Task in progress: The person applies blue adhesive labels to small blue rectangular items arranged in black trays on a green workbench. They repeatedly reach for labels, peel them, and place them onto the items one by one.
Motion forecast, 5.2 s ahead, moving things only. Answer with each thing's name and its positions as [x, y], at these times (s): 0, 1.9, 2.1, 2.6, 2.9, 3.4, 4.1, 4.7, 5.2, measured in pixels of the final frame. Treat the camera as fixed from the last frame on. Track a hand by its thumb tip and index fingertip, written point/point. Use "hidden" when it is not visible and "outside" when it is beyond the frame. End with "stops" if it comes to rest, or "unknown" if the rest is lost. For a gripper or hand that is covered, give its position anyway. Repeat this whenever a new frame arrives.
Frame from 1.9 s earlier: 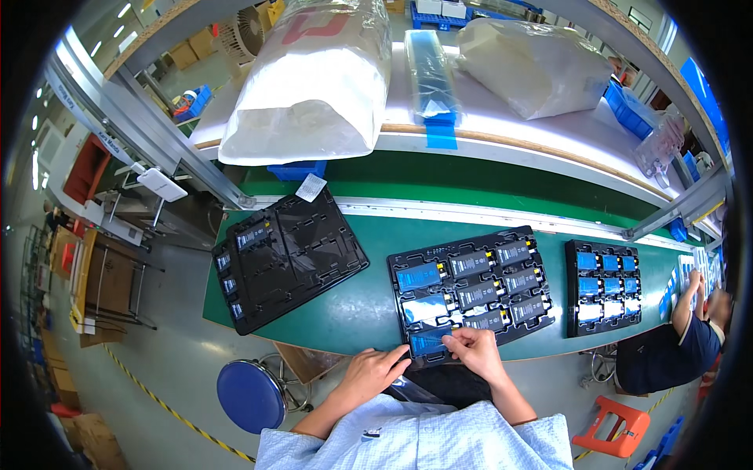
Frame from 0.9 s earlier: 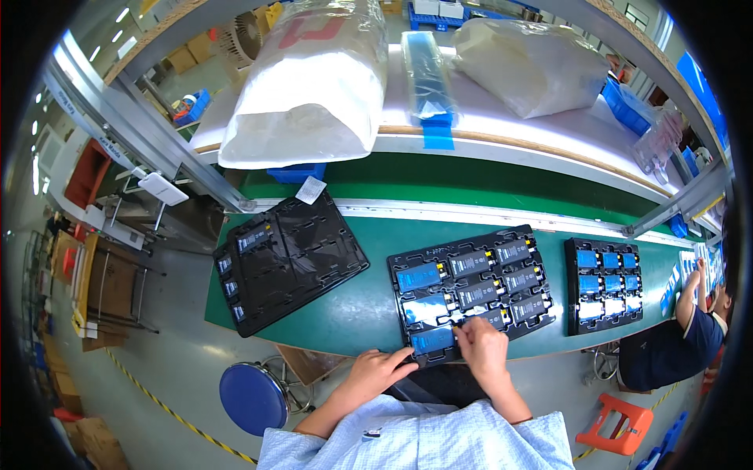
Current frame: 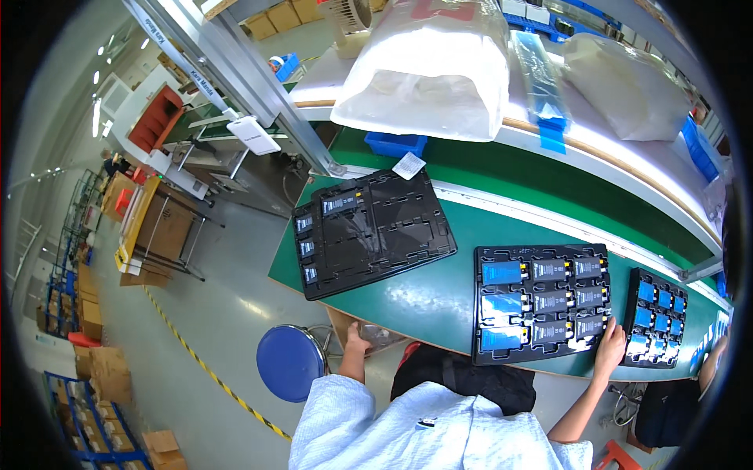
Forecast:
black tray of nine batteries: [548, 303] [542, 289] stops
clear strip of blue labels: hidden hidden hidden hidden [546, 120] [557, 137] [557, 127] [489, 383] [519, 312]
left hand: [359, 320]/[362, 323] [527, 113]/[538, 105] [527, 122]/[536, 108] [532, 128]/[524, 113] [532, 130]/[530, 122] [540, 140]/[544, 130] [540, 161]/[545, 153] [469, 345]/[472, 333] [536, 298]/[533, 259]
right hand: [613, 321]/[611, 336] [593, 321]/[588, 332] [592, 321]/[588, 331] [592, 321]/[588, 332] [592, 320]/[588, 332] [594, 321]/[590, 332] [545, 148]/[537, 157] [567, 145]/[556, 164] [532, 318]/[524, 319]

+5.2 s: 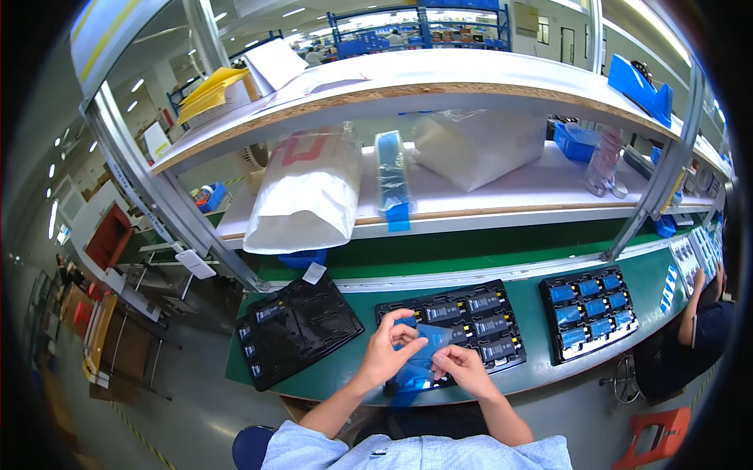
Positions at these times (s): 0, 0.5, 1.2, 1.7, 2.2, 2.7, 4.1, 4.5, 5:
clear strip of blue labels: [419, 358] [419, 396] [422, 417] [386, 396] [364, 408] [361, 397] [435, 409] [440, 415] [431, 413]
left hand: [425, 342]/[413, 315] [425, 387]/[425, 379] [430, 406]/[435, 407] [372, 359]/[377, 365] [427, 390]/[428, 379] [426, 390]/[428, 375] [428, 406]/[432, 398] [437, 407]/[441, 398] [432, 404]/[431, 394]
right hand: [436, 359]/[432, 363] [434, 403]/[434, 395] [448, 410]/[446, 403] [478, 362]/[478, 366] [466, 362]/[467, 367] [465, 363]/[466, 367] [471, 387]/[470, 394] [438, 407]/[432, 407] [439, 410]/[440, 407]

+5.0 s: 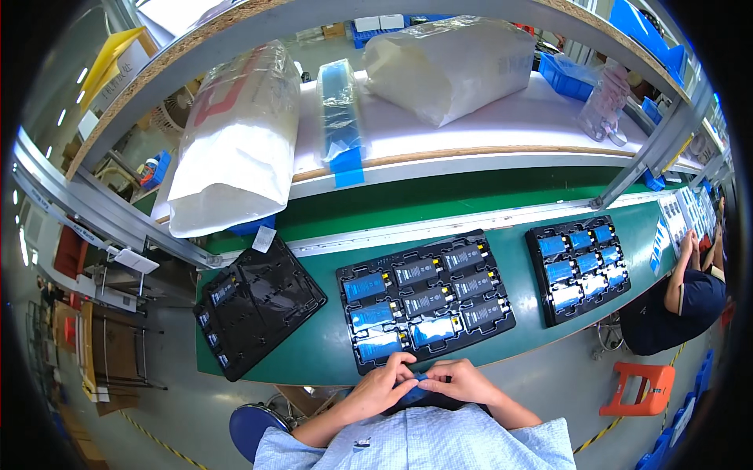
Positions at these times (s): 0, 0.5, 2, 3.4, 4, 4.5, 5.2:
blue adhesive label: hidden [445, 321] [424, 304] stops
clear strip of blue labels: [414, 389] [380, 338] [415, 351] [418, 354] stops
left hand: [415, 380]/[413, 367] [374, 330]/[360, 339] [407, 335]/[408, 313] [409, 334]/[403, 316] [410, 334]/[402, 316] [409, 334]/[408, 314] [412, 344]/[414, 335]
right hand: [423, 386]/[424, 381] [467, 316]/[467, 323] [436, 300]/[443, 306] [444, 290]/[446, 299] [437, 297]/[440, 301] [436, 298]/[441, 300] [433, 365]/[431, 360]

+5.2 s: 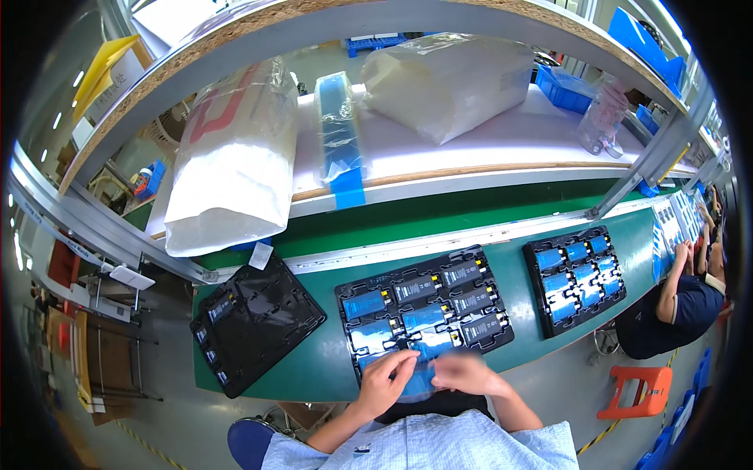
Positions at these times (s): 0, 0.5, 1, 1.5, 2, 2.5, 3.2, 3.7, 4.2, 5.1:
blue adhesive label: hidden hidden hidden hidden [430, 326] [443, 305] [415, 290] stops
clear strip of blue labels: [418, 375] [414, 371] [413, 367] [412, 361] [397, 354] [397, 330] [417, 327] [416, 327] [419, 327] [423, 348]
left hand: [413, 360]/[415, 352] [412, 378]/[416, 360] [408, 371]/[406, 364] [403, 378]/[398, 371] [396, 355]/[383, 356] [385, 335]/[376, 335] [403, 331]/[398, 326] [403, 331]/[397, 326] [407, 329]/[400, 324] [411, 352]/[402, 351]
right hand: [434, 380]/[431, 374] [416, 380]/[421, 366] [420, 365]/[419, 358] [434, 355]/[431, 349] [450, 320]/[449, 318] [460, 293]/[459, 293] [428, 281]/[430, 284] [426, 281]/[431, 285] [424, 281]/[432, 281] [438, 345]/[437, 339]

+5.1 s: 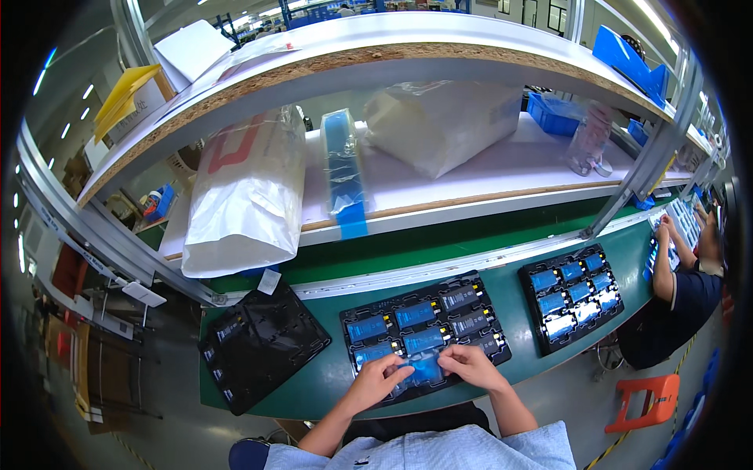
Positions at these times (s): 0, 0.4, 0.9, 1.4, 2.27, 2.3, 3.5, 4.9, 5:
blue adhesive label: hidden [419, 374] [436, 371] [459, 297] stops
clear strip of blue labels: [422, 368] [410, 376] [409, 385] [419, 367] [393, 362] [393, 363] [289, 446] hidden hidden
left hand: [411, 372]/[403, 371] [415, 382]/[404, 370] [413, 379]/[399, 382] [423, 353]/[418, 350] [435, 329]/[437, 310] [435, 329]/[438, 309] [289, 449]/[291, 452] [224, 415]/[216, 414] [246, 374]/[237, 371]
right hand: [437, 365]/[436, 360] [432, 386]/[436, 385] [449, 375]/[451, 373] [469, 293]/[471, 300] [462, 297]/[465, 303] [462, 297]/[465, 303] [502, 270]/[511, 280] [492, 277]/[499, 286] [487, 278]/[495, 287]

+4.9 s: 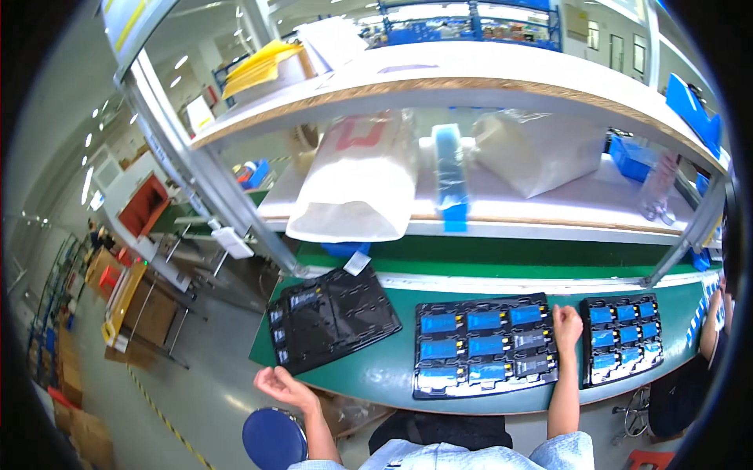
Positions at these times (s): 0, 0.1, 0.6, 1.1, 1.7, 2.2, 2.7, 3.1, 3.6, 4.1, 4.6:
clear strip of blue labels: hidden hidden [453, 206] [454, 214] [450, 236] [453, 399] [457, 380] [461, 383] [475, 385] [476, 383] [457, 383]
left hand: [275, 371]/[267, 368] [319, 334]/[312, 329] [444, 224]/[443, 213] [436, 227]/[433, 221] [442, 284]/[448, 284] [384, 443]/[387, 442] [440, 387]/[441, 341] [448, 388]/[459, 361] [455, 378]/[469, 347] [470, 370]/[478, 358] [450, 369]/[462, 361]
right hand: [557, 307]/[561, 317] [552, 307]/[557, 318] [552, 310]/[556, 318] [563, 301]/[565, 305] [456, 212]/[453, 228] [460, 204]/[468, 235] [471, 407]/[456, 401] [483, 400]/[475, 392] [496, 387]/[484, 394] [534, 364]/[505, 368] [502, 367]/[496, 368]

